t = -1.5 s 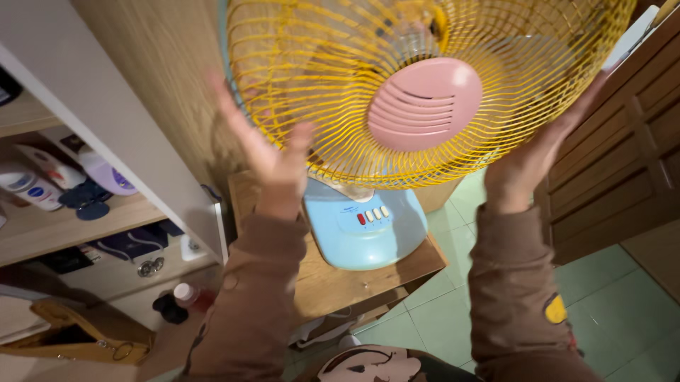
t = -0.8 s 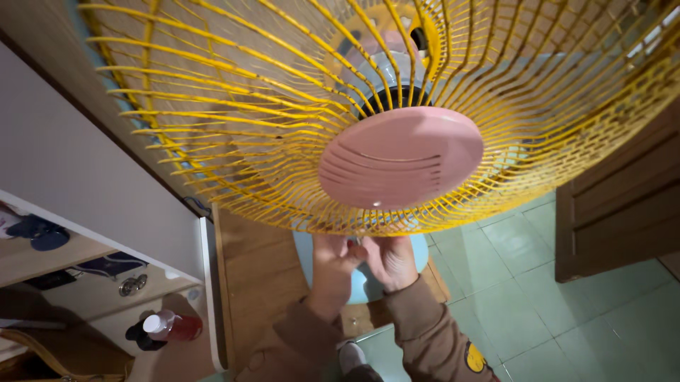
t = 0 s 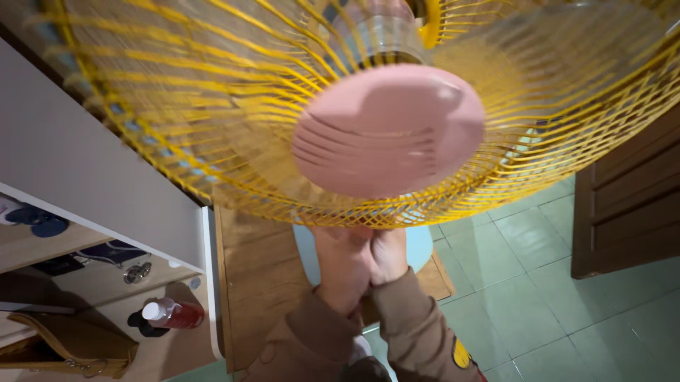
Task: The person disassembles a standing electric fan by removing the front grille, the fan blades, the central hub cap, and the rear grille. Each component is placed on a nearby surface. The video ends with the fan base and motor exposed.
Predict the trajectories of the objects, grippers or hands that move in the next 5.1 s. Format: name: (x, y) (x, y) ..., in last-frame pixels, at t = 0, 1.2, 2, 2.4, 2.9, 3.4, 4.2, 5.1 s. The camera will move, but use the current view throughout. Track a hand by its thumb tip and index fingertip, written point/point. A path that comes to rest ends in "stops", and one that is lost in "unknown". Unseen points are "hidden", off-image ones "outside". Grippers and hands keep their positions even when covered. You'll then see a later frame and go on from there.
yellow front fan grille with blue rim: (385, 95) (343, 59) (317, 56) (290, 65) (286, 121) (337, 138) (444, 134) (405, 118)
left hand: (369, 227)/(332, 183) (353, 209)/(308, 177) (334, 192)/(311, 173) (320, 210)/(311, 191) (368, 246)/(370, 217) (484, 236)/(366, 236) (530, 196)/(571, 125) (555, 167)/(618, 97)
right hand: (374, 206)/(361, 190) (374, 206)/(354, 177) (362, 192)/(360, 165) (368, 219)/(375, 188) (408, 227)/(410, 206) (484, 211)/(444, 175) (553, 163)/(566, 111) (558, 157)/(563, 132)

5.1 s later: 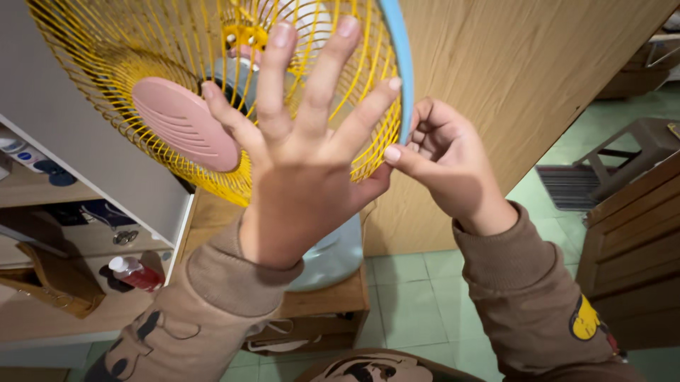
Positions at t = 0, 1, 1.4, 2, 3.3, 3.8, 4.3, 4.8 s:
yellow front fan grille with blue rim: (228, 80) (238, 75) (223, 62) (234, 53) (230, 53) (237, 45) (219, 64) (289, 47)
left hand: (377, 153)/(393, 92) (386, 155)/(384, 71) (388, 89)/outside (397, 77)/outside (313, 48)/outside (330, 77)/outside (383, 142)/(348, 35) (412, 154)/(372, 93)
right hand: (393, 150)/(405, 131) (398, 129)/(408, 109) (423, 20)/(407, 52) (403, 59)/(412, 65) unknown

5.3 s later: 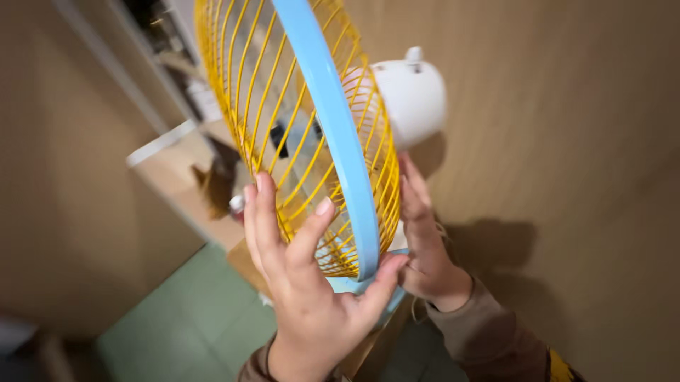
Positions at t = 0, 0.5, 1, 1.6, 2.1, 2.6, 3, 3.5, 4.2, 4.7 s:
yellow front fan grille with blue rim: (285, 127) (188, 256) (185, 314) (191, 316) (198, 310) (244, 283) (255, 294) (224, 287) (249, 201) (318, 139)
left hand: (401, 253)/(322, 203) (282, 321)/(199, 294) (226, 312)/(156, 295) (255, 330)/(152, 306) (269, 327)/(158, 288) (324, 307)/(204, 296) (323, 335)/(229, 315) (289, 372)/(178, 359) (378, 306)/(236, 269) (320, 278)/(274, 218)
right hand: (379, 257)/(399, 171) (287, 331)/(269, 266) (247, 330)/(244, 202) (251, 305)/(250, 195) (313, 317)/(308, 295) (349, 291)/(328, 274) (370, 291)/(357, 294) (387, 285)/(382, 284) (425, 264)/(438, 252) (363, 321)/(376, 292)

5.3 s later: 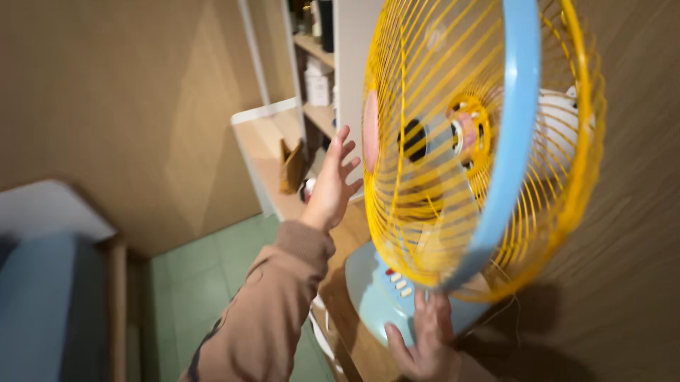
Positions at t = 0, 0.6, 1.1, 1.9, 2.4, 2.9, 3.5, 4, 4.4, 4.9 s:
yellow front fan grille with blue rim: (446, 133) (482, 168) (470, 152) (477, 163) (447, 210) (349, 304) outside outside hidden hidden
left hand: (334, 144)/(345, 132) (351, 114)/(387, 117) (364, 120)/(386, 116) (356, 160)/(371, 138) (329, 161)/(364, 134) (315, 156)/(341, 181) (344, 248)/(392, 236) outside outside unknown
right hand: (393, 327)/(435, 294) (400, 337)/(466, 342) (395, 296)/(466, 312) (407, 301)/(476, 298) (414, 381)/(503, 376) outside outside unknown

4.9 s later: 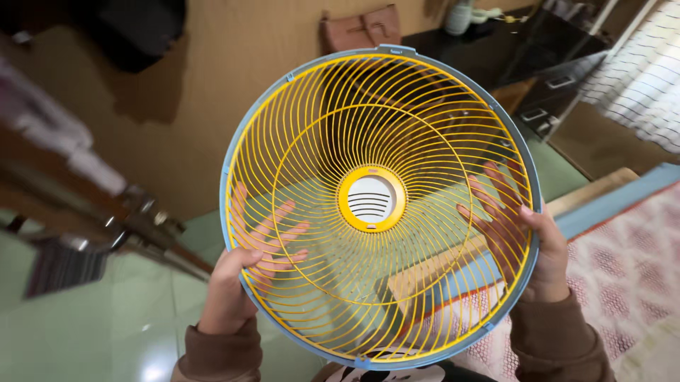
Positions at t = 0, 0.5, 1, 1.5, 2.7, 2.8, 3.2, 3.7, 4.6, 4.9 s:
yellow front fan grille with blue rim: (377, 204) (431, 168) (462, 99) (472, 76) (474, 78) (476, 77) (479, 78) (479, 78) hidden hidden
left hand: (256, 254)/(244, 184) (330, 178)/(321, 128) (382, 101)/(376, 68) (412, 57)/(412, 48) (434, 57)/(435, 52) (437, 53)/(434, 47) (462, 60)/(459, 40) (587, 117)/(611, 140) unknown
right hand: (516, 206)/(502, 163) (578, 158)/(563, 130) (614, 108)/(556, 97) (539, 82)/(531, 80) (525, 82)/(520, 83) (528, 82)/(521, 84) (543, 100)/(539, 112) (654, 235)/(648, 219) unknown

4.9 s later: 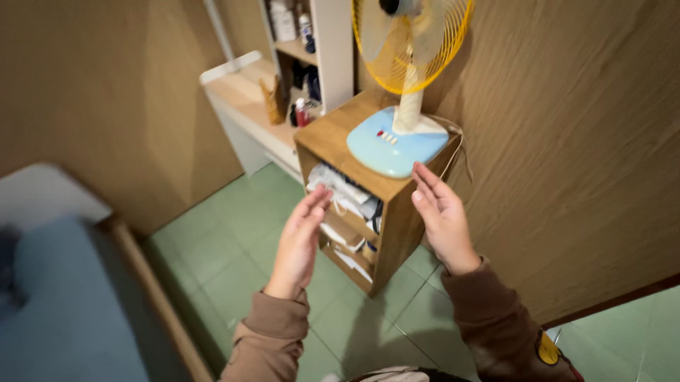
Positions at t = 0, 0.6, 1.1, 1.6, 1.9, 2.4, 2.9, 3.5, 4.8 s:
black hub cap: (390, 4) (390, 4) (390, 4) (383, 32) (378, 32) (380, 36) (372, 35) (385, 38) (373, 31)
translucent fan blades: (402, 13) (402, 13) (402, 13) (407, 27) (405, 28) (405, 32) (389, 27) (394, 27) (402, 32)
left hand: (318, 210)/(323, 188) (347, 86)/(349, 68) (364, 40)/(360, 5) (368, 49)/(368, 16) (368, 50)/(364, 15) (365, 45)/(365, 21) (351, 28)/(356, 1) (359, 25)/outside (364, 43)/(367, 9)
right hand: (417, 195)/(418, 167) (386, 95)/(391, 70) (367, 52)/(374, 30) (364, 30)/(374, 21) (360, 31)/(364, 27) (364, 44)/(364, 29) (357, 41)/(358, 18) (371, 40)/(370, 23) (359, 42)/(356, 11)

